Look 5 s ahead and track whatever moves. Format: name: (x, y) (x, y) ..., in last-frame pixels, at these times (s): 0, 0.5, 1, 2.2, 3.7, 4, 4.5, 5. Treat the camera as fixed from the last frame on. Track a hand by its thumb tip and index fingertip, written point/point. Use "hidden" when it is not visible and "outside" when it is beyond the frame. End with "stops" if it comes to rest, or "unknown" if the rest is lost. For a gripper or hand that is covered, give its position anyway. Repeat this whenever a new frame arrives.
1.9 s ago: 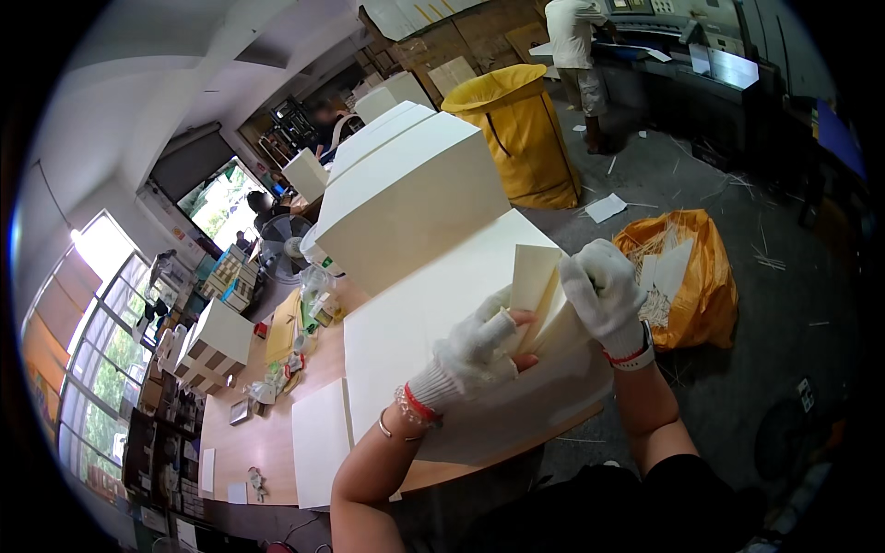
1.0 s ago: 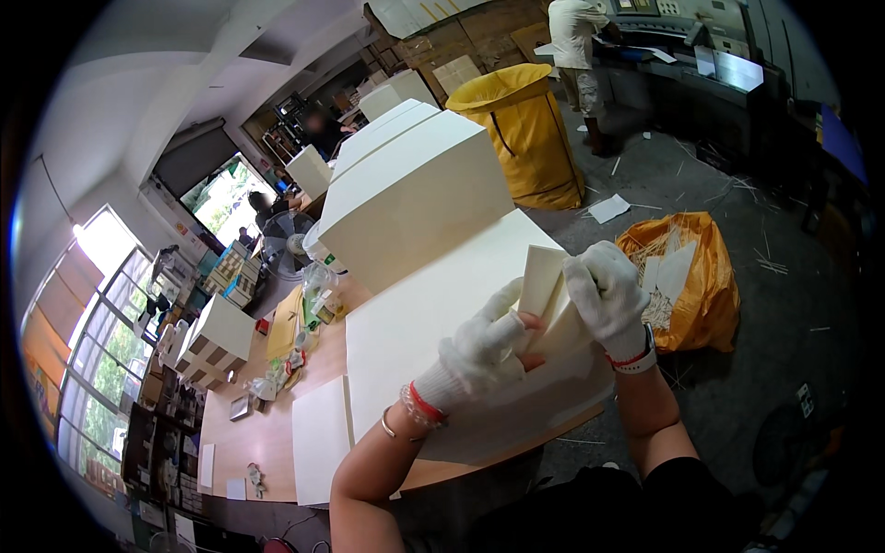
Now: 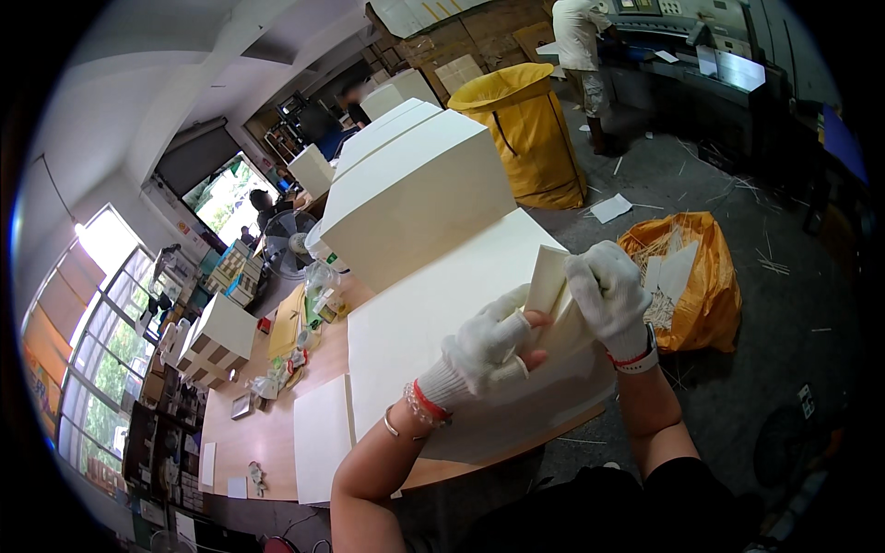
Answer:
batch of white paper sheets: (452, 311) (453, 310) (453, 309) (445, 313) (203, 340) (283, 367) (333, 444) (330, 445)
left hand: (524, 355)/(548, 319) (525, 359)/(545, 325) (527, 350)/(546, 307) (527, 350)/(547, 312) (212, 372)/(189, 361) (315, 385)/(260, 371) (324, 490)/(318, 481) (332, 502)/(329, 491)
right hand: (569, 277)/(571, 268) (569, 275)/(571, 268) (571, 276)/(569, 265) (583, 280)/(584, 266) (348, 453)/(335, 413) (405, 429)/(391, 425) (381, 458)/(389, 439) (398, 491)/(390, 468)

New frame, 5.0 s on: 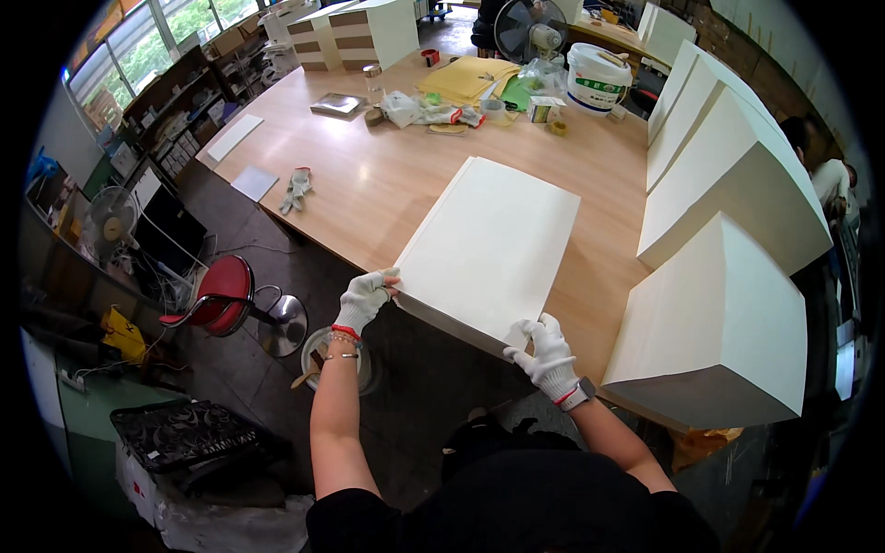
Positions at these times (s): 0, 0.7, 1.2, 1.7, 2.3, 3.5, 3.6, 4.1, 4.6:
batch of white paper sheets: (489, 246) (490, 246) (495, 244) (510, 236) stops
left hand: (388, 292)/(398, 278) (391, 292)/(393, 271) (405, 262)/(396, 253) (403, 225)/(395, 217) (426, 195)/(419, 189) (768, 380)/(772, 377) (768, 380)/(770, 375) (771, 382)/(774, 371) (766, 391)/(778, 370)
right hand: (507, 352)/(525, 323) (506, 353)/(524, 325) (492, 358)/(511, 326) (573, 403)/(575, 383) (620, 441)/(625, 429) (799, 389)/(793, 401) (803, 381)/(801, 392) (801, 374)/(812, 365) (809, 376)/(811, 371)

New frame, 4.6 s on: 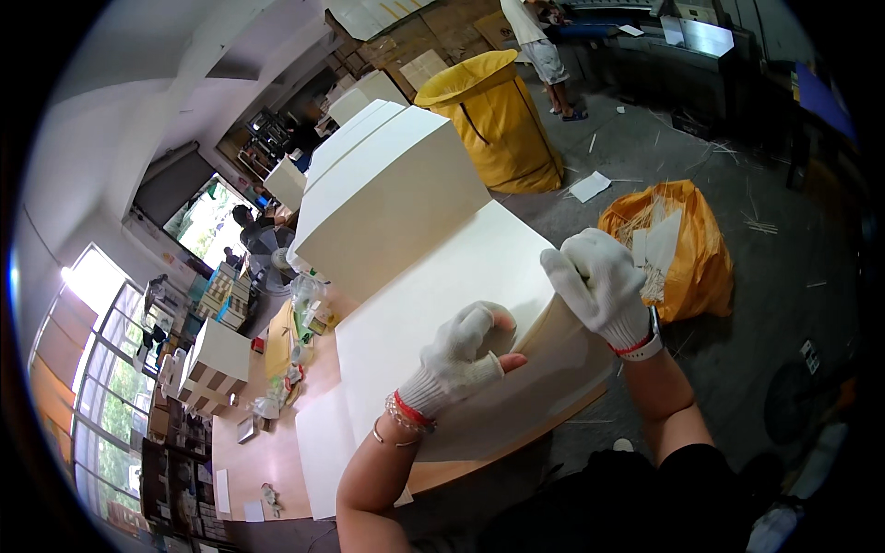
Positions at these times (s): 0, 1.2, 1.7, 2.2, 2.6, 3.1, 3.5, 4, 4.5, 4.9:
batch of white paper sheets: (437, 304) (432, 311) (432, 311) (433, 312) (432, 312) (434, 311) (434, 311) (434, 311) (430, 314) (446, 319)
left hand: (523, 361)/(504, 334) (518, 356)/(528, 311) (518, 350)/(524, 308) (512, 345)/(521, 311) (525, 349)/(528, 308) (522, 345)/(530, 310) (513, 351)/(528, 317) (516, 351)/(526, 316) (516, 345)/(529, 305) (540, 330)/(532, 295)
right hand: (552, 270)/(554, 255) (553, 261)/(561, 261) (552, 265)/(558, 266) (556, 264)/(560, 255) (555, 269)/(552, 251) (555, 270)/(553, 253) (556, 270)/(553, 256) (555, 276)/(550, 254) (565, 280)/(567, 255) (554, 323)/(546, 308)

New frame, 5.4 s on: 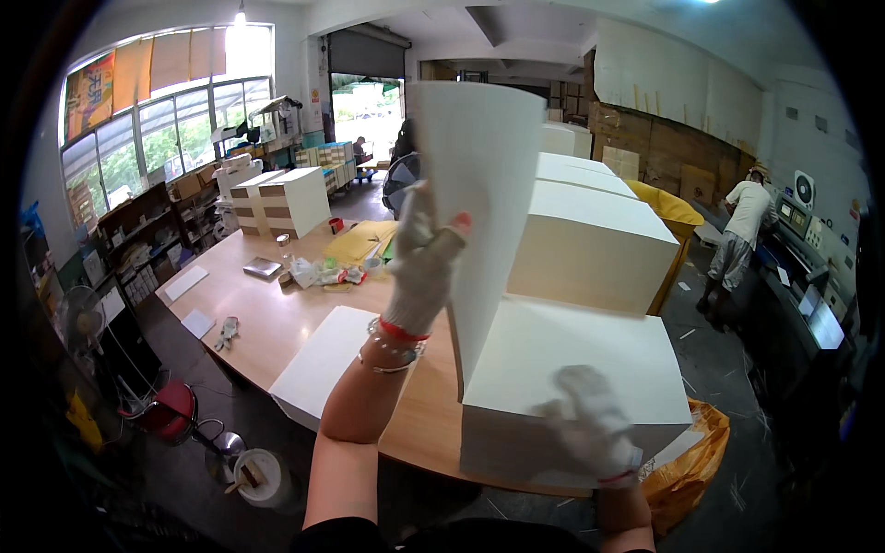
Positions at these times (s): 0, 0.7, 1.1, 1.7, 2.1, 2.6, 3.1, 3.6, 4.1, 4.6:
batch of white paper sheets: (477, 207) (370, 207) (380, 258) (357, 367) (355, 371) (351, 369) (355, 369) (348, 369) (349, 353) (349, 353)
left hand: (459, 218)/(451, 174) (337, 184)/(333, 164) (413, 311)/(386, 262) (311, 357)/(304, 355) (307, 358)/(302, 360) (285, 408)/(286, 393) (287, 403)/(287, 393) (279, 404)/(277, 390) (334, 344)/(336, 327) (619, 408)/(620, 399)
right hand: (553, 409)/(563, 383) (468, 418)/(481, 383) (394, 403)/(396, 384) (366, 398)/(385, 392) (366, 401)/(389, 396) (362, 444)/(372, 421) (364, 445)/(372, 423) (364, 450)/(373, 436) (685, 408)/(688, 401) (675, 385)/(686, 398)

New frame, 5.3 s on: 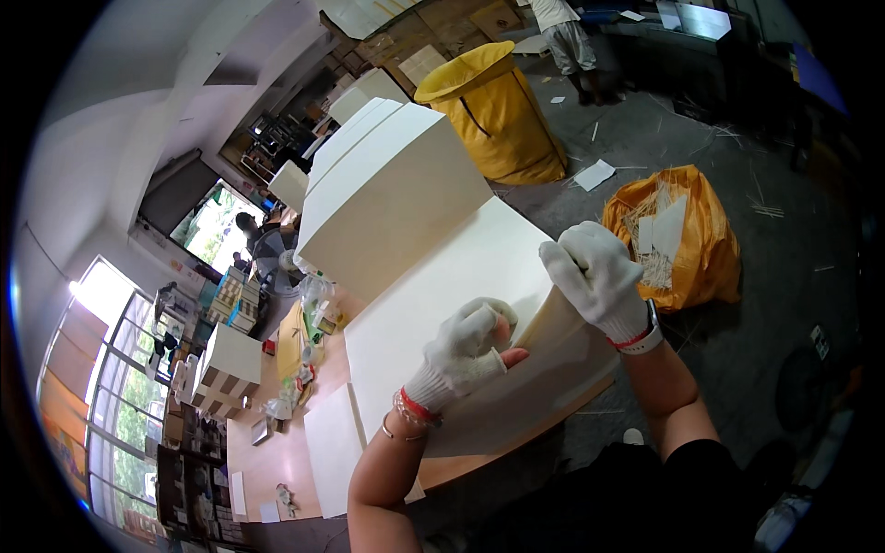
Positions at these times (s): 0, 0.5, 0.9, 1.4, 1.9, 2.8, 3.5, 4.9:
left hand: (523, 353)/(505, 330) (518, 344)/(519, 312) (517, 341)/(525, 312) (514, 341)/(527, 304) (517, 342)/(528, 305) (521, 348)/(531, 310) (519, 341)/(524, 310) (489, 305)/(478, 260)
right hand: (551, 271)/(550, 249) (552, 259)/(560, 257) (552, 262)/(554, 256) (549, 255)/(566, 264) (552, 259)/(559, 256) (556, 264)/(554, 251) (558, 262)/(557, 249) (532, 338)/(521, 318)

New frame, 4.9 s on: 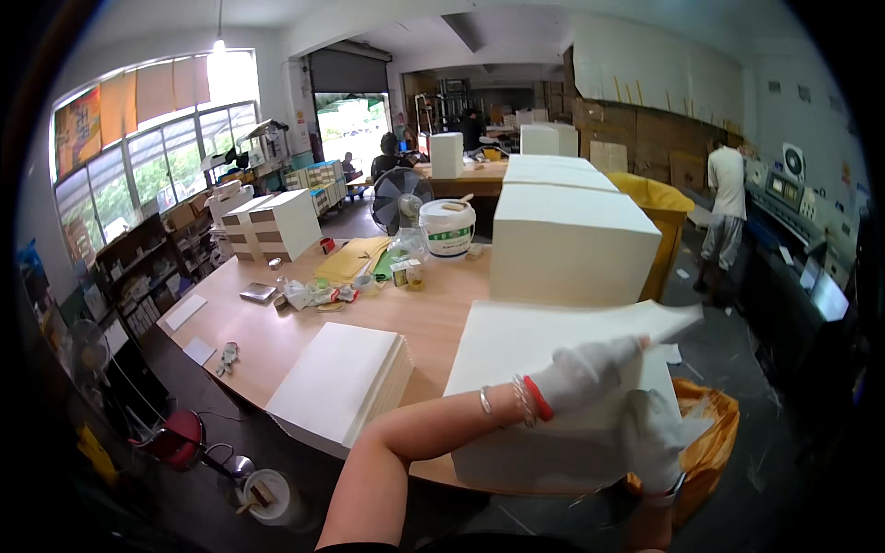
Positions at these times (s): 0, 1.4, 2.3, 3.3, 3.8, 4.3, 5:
batch of white paper sheets: (574, 339) (353, 373) (354, 390) (352, 388) (347, 387) (344, 375) (344, 375)
batch of white paper sheets: hidden (544, 367) (544, 367) (544, 367) (544, 367) (544, 367) (581, 353)
left hand: (616, 374)/(633, 342) (372, 372)/(370, 351) (313, 381)/(308, 374) (287, 423)/(294, 416) (283, 420)/(284, 408) (361, 356)/(360, 342) (614, 412)/(608, 404)
right hand: (620, 415)/(625, 397) (375, 418)/(381, 409) (359, 452)/(376, 434) (372, 461)/(378, 436) (369, 465)/(377, 437) (677, 403)/(680, 388) (661, 381)/(665, 371)

